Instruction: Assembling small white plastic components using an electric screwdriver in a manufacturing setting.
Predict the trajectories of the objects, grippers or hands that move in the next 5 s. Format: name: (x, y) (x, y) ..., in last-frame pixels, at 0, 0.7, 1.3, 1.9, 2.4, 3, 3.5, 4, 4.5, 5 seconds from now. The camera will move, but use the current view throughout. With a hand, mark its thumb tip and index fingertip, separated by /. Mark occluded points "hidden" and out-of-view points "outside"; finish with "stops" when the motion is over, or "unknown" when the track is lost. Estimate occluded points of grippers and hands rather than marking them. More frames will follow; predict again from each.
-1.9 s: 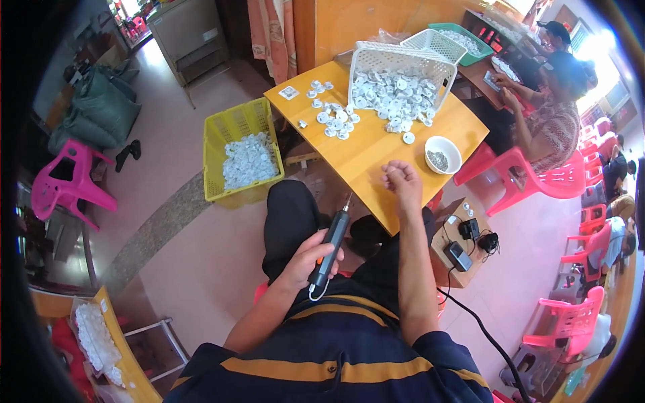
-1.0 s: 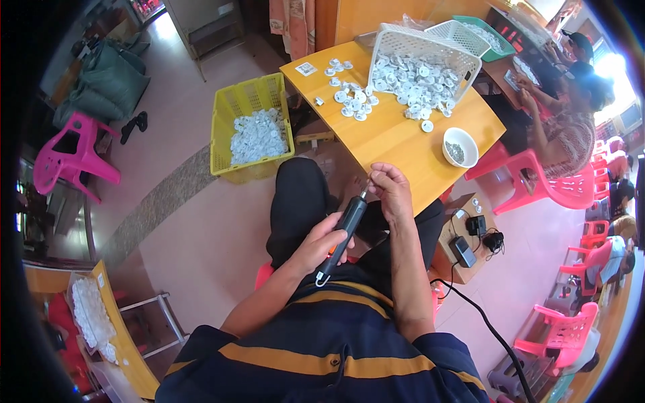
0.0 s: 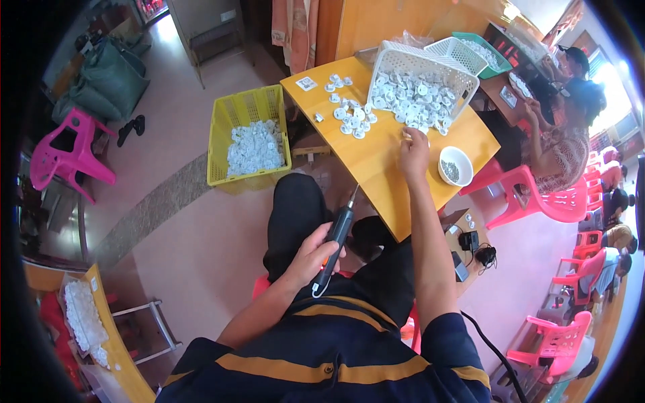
white round plastic component: (407, 136) (389, 150) (371, 189) (365, 190) (354, 198) (351, 201) (350, 201) (350, 203) stops
right hand: (402, 141)/(401, 128) (387, 152)/(390, 148) (375, 177)/(373, 171) (370, 180)/(367, 172) (362, 189)/(360, 181) (361, 191)/(359, 182) (361, 192)/(358, 182) (360, 195)/(355, 184) stops

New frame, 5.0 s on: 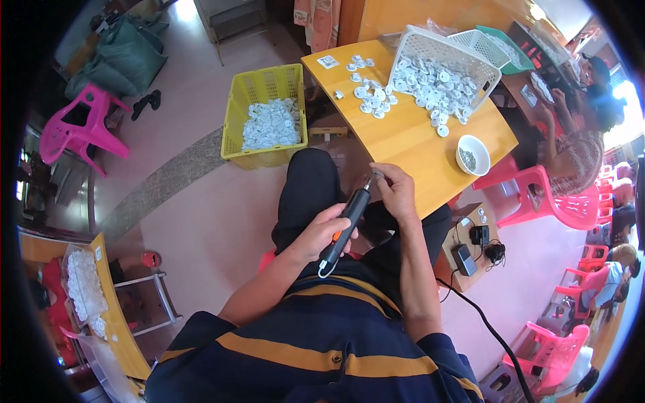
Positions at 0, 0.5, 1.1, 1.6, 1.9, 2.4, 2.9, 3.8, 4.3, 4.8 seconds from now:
black electric screwdriver: (346, 227) (347, 225) (346, 223) (348, 223) (352, 222) (343, 211) stops
white round plastic component: (378, 172) (379, 171) (380, 171) (381, 171) (384, 170) (399, 140) (396, 109) stops
left hand: (348, 221)/(359, 212) (349, 219)/(359, 214) (349, 217)/(358, 210) (352, 216)/(360, 210) (352, 213)/(364, 209) (340, 203)/(353, 198) (342, 204)/(354, 198) (344, 207)/(353, 202) (344, 208)/(352, 204) unknown

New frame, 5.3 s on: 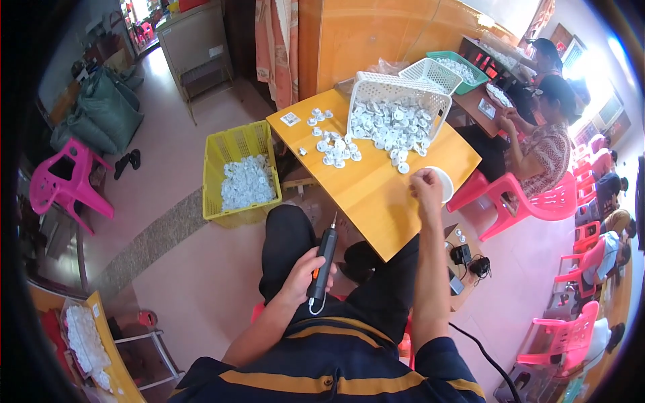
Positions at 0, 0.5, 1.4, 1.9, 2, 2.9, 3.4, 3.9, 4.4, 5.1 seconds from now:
small bunch of white plastic components: hidden hidden hidden hidden hidden hidden (398, 146) (395, 179) (394, 194) (394, 194)
left hand: (321, 258)/(330, 251) (328, 262)/(336, 254) (336, 269)/(341, 253) (338, 271)/(344, 257) (338, 271)/(345, 258) (338, 273)/(340, 254) (333, 270)/(335, 254) (336, 271)/(339, 255) stops
right hand: (412, 177)/(415, 174) (370, 205)/(373, 206) (362, 208)/(362, 205) (359, 211)/(358, 206) (359, 211)/(358, 207) (355, 211)/(351, 207) (392, 156)/(396, 144) (390, 191)/(393, 179) (399, 208)/(404, 203) (396, 214)/(401, 209)

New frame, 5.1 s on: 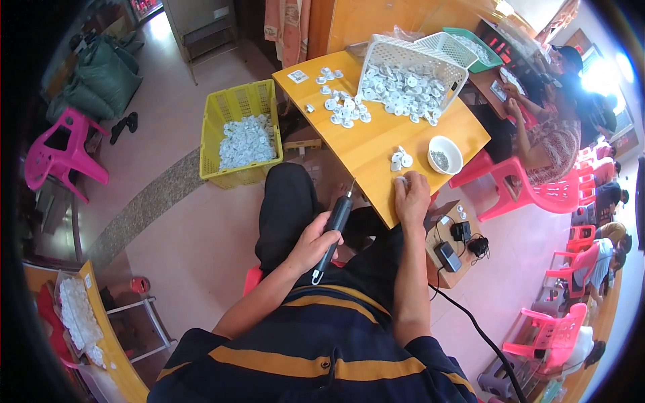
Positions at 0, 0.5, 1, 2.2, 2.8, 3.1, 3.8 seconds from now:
white round plastic component: (401, 181) (387, 181) (372, 182) stops
right hand: (401, 181)/(407, 176) (383, 178)/(385, 171) (370, 182)/(369, 172) (367, 185)/(365, 174) stops

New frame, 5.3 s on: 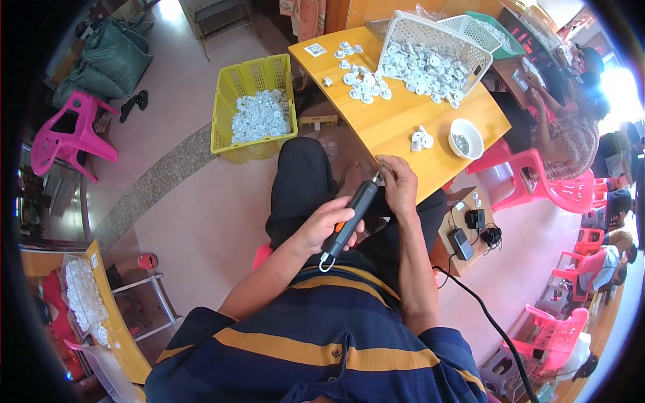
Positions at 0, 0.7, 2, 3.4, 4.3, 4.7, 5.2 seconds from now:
black electric screwdriver: hidden (335, 197) (317, 189) (362, 222) (362, 222) (360, 224) (356, 224)
white round plastic component: (385, 165) (409, 160) (402, 164) stops
right hand: (384, 170)/(380, 158) (407, 163)/(407, 154) (454, 131)/(455, 129) (405, 182)/(406, 175) (408, 179)/(407, 172) (409, 178)/(409, 170) (402, 176)/(402, 163)

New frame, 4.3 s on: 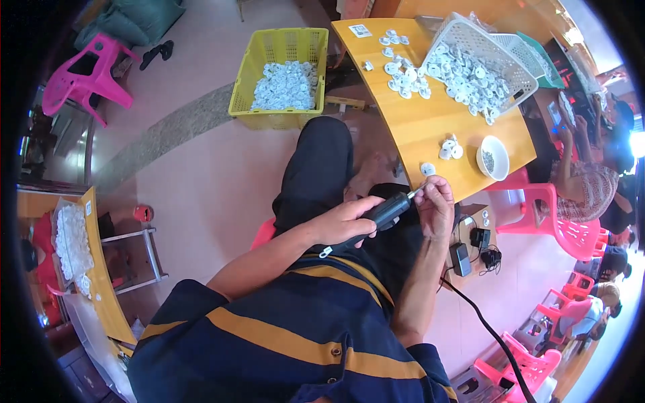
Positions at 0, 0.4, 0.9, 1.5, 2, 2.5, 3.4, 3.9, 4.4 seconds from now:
left hand: (373, 229)/(390, 211) (373, 229)/(389, 212) (371, 227)/(388, 208) (368, 215)/(382, 196) (370, 217)/(380, 204) stops
right hand: (430, 185)/(430, 177) (432, 184)/(433, 176) (426, 181)/(428, 167) (424, 171)/(432, 160) (420, 167)/(422, 162) (415, 170)/(419, 161) stops

